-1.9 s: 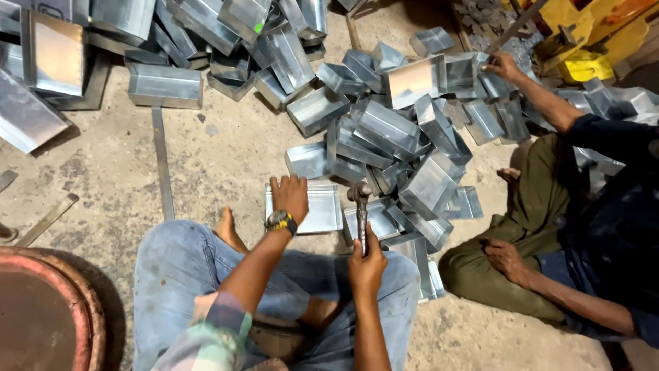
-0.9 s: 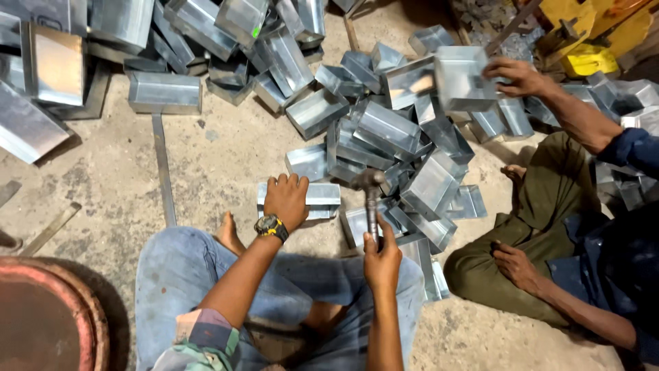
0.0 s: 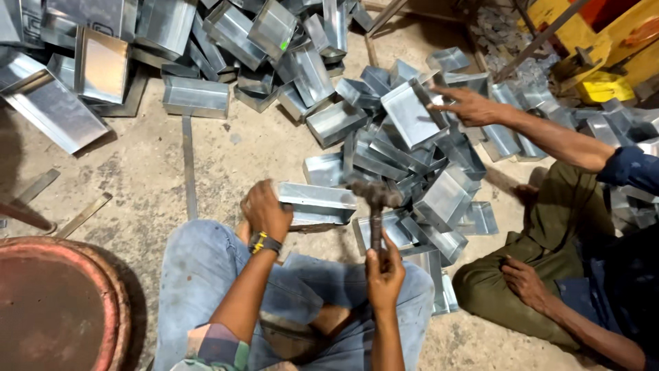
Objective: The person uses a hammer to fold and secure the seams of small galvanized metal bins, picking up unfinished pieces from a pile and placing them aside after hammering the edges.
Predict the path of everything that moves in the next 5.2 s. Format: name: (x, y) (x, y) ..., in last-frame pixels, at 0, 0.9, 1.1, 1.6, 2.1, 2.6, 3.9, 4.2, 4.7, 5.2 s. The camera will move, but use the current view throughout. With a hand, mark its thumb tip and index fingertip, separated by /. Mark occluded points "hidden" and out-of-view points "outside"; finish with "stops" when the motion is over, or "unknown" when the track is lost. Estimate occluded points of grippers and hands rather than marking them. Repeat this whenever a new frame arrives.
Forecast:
hammer: (376, 208) (362, 198) (407, 185) (369, 203) (485, 202) (392, 194) (338, 206) (425, 193) (374, 197) (364, 237)
galvanized metal bin: (314, 203) (325, 193) (315, 196) (312, 196) (305, 202) (305, 201) (322, 200) (319, 197) (318, 196) (315, 203)
left hand: (289, 202)/(276, 180) (303, 192)/(300, 180) (309, 185)/(309, 183) (288, 196)/(278, 173) (309, 204)/(310, 192) (304, 199)/(306, 193) (291, 214)/(281, 199) (313, 186)/(315, 178) (318, 186)/(320, 180) (294, 202)/(289, 210)
right hand: (371, 250)/(384, 231) (353, 244)/(372, 218) (384, 243)/(409, 215) (366, 246)/(379, 222) (426, 251)/(466, 233) (378, 243)/(393, 222) (333, 245)/(346, 223) (403, 246)/(430, 223) (376, 239)/(385, 213) (362, 257)/(371, 238)

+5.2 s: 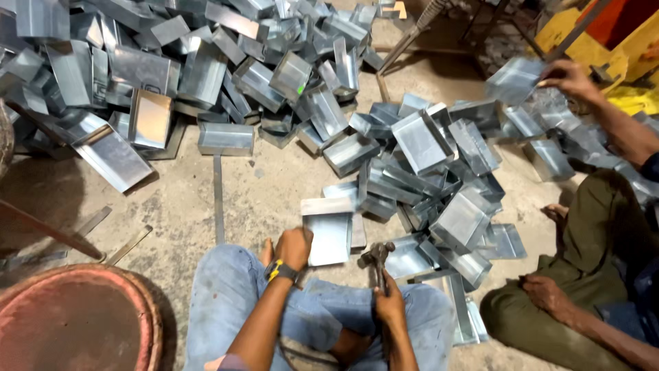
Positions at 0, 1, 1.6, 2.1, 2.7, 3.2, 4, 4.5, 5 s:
hammer: (378, 264) (373, 265) (372, 266) (371, 263) (372, 285) (372, 278) (380, 257) (392, 234) (403, 234)
galvanized metal bin: (515, 79) (515, 79) (515, 79) (515, 79) (396, 238) (399, 248) (323, 223) (333, 219) (331, 220)
rectangular metal anvil block: (354, 235) (354, 235) (337, 229) (333, 231) (335, 241) stops
left hand: (307, 230)/(303, 238) (338, 235)/(340, 236) (311, 216)/(301, 214) (310, 219)/(297, 215) (383, 264)/(382, 261) (384, 241)/(381, 239) (326, 228)/(318, 206) (342, 217)/(326, 193) (335, 228)/(327, 195)
right hand: (376, 285)/(384, 265) (368, 291)/(377, 271) (364, 291)/(374, 270) (363, 291)/(374, 271) (364, 296)/(373, 277) (363, 298)/(372, 272) (379, 286)/(390, 266) (379, 269)/(391, 251) (383, 272)/(400, 258)

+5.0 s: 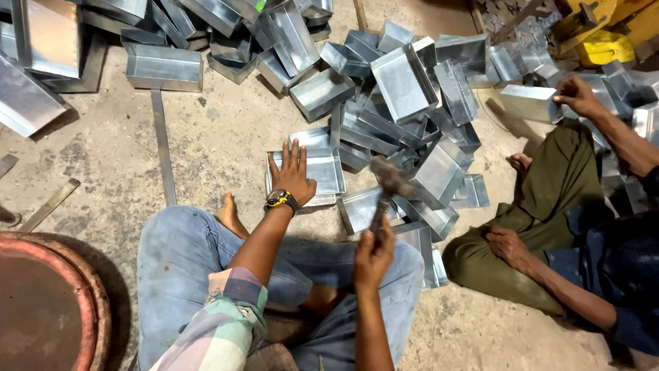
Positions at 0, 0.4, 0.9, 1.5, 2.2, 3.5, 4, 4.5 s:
hammer: (388, 191) (402, 181) (371, 186) (389, 191) (384, 188) (389, 188) (491, 204) (476, 177)
galvanized metal bin: (306, 173) (306, 193) (302, 193) (306, 182) (307, 170) (312, 180) (310, 186) (302, 182)
left hand: (311, 182)/(302, 146) (311, 203)/(303, 162) (305, 188)/(302, 167) (317, 190)/(299, 149) (318, 186)/(302, 147) (305, 172)/(308, 166) (306, 187)/(306, 173) (301, 184)/(298, 171)
right hand: (365, 232)/(384, 216) (378, 233)/(398, 213) (364, 225)/(375, 208) (376, 231)/(390, 212) (371, 234)/(384, 215) (377, 223)/(390, 210) (428, 216)/(444, 195) (421, 226)/(443, 210)

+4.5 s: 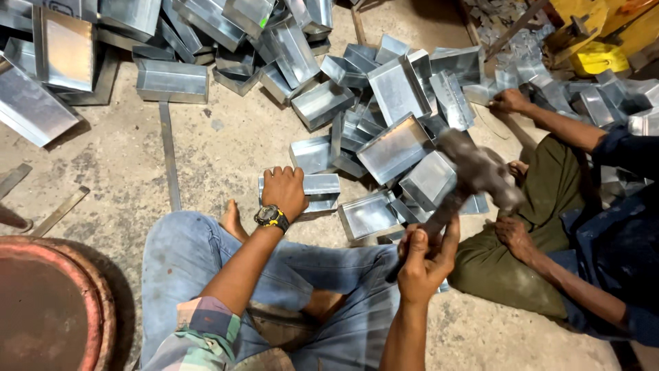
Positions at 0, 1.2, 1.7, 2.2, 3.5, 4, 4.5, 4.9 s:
hammer: (468, 185) (379, 189) (348, 197) (382, 196) (300, 192) (460, 173) (385, 174) (364, 177)
galvanized metal bin: (300, 191) (303, 190) (305, 194) (311, 192) (308, 187) (304, 171) (302, 183) (300, 182)
left hand: (300, 193)/(296, 180) (300, 189)/(297, 182) (301, 188)/(299, 183) (296, 193)/(294, 167) (280, 198)/(268, 184) (300, 179)/(302, 167) (300, 174)/(299, 167) (301, 171)/(299, 162)
right hand: (416, 234)/(437, 218) (365, 232)/(378, 214) (347, 234)/(357, 219) (371, 238)/(382, 219) (306, 226)/(321, 207) (402, 230)/(440, 206) (372, 227)/(388, 198) (358, 224)/(372, 196)

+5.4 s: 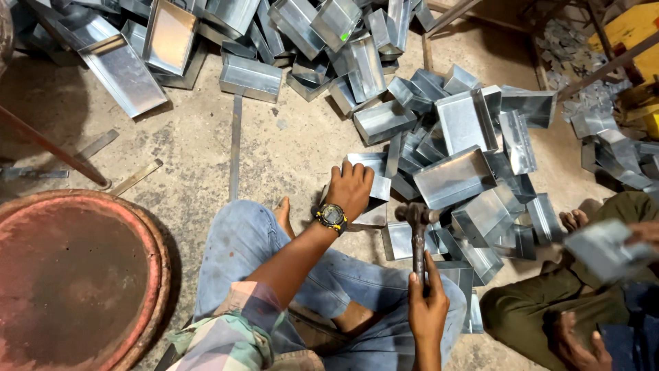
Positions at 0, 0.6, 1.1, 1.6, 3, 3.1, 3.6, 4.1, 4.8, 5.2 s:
hammer: (417, 229) (456, 234) (425, 203) (420, 217) (437, 224) (402, 208) (371, 208) (520, 211) (393, 239) (389, 242)
galvanized metal bin: (364, 185) (342, 198) (341, 195) (342, 198) (349, 201) (349, 197) (357, 199) (362, 203) (364, 197) (346, 162)
left hand: (362, 183)/(364, 171) (344, 192)/(347, 184) (343, 199)/(345, 189) (344, 199)/(347, 189) (309, 203)/(309, 191) (311, 204)/(309, 191) (321, 204)/(318, 189) (376, 190)/(376, 187) (340, 195)/(333, 197) (335, 171)/(329, 169)
right hand: (412, 276)/(427, 254) (438, 281)/(461, 259) (406, 237)/(428, 214) (400, 254)/(418, 236) (406, 254)/(426, 239) (388, 246)/(404, 231) (365, 248)/(382, 229) (465, 255)/(507, 237) (387, 261)/(399, 247) (378, 260)/(392, 244)

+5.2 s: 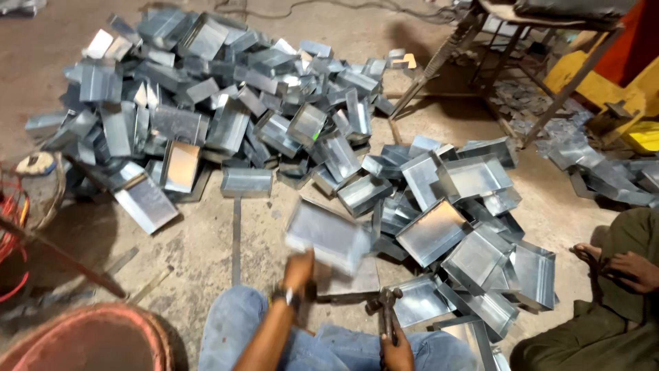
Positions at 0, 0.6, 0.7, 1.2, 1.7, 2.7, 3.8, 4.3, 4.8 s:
hammer: (387, 308) (384, 311) (380, 310) (380, 308) (384, 312) (443, 269) (385, 260) (389, 276) (416, 271)
galvanized metal bin: (432, 232) (432, 232) (432, 232) (434, 233) (378, 272) (345, 259) (346, 270) (347, 275) (337, 263)
left hand: (318, 245)/(314, 244) (330, 240)/(327, 238) (326, 252)/(322, 247) (417, 237)/(407, 219) (347, 258)/(346, 257) (343, 260)/(328, 236) (343, 288)/(331, 248) (339, 279)/(331, 253) (348, 278)/(334, 255)
right hand: (380, 329)/(391, 310) (374, 334)/(390, 321) (369, 333)/(384, 321) (368, 335)/(384, 321) (373, 335)/(382, 322) (411, 315)/(430, 303) (385, 300)/(392, 282) (389, 307)/(396, 287) (409, 311)/(421, 296)

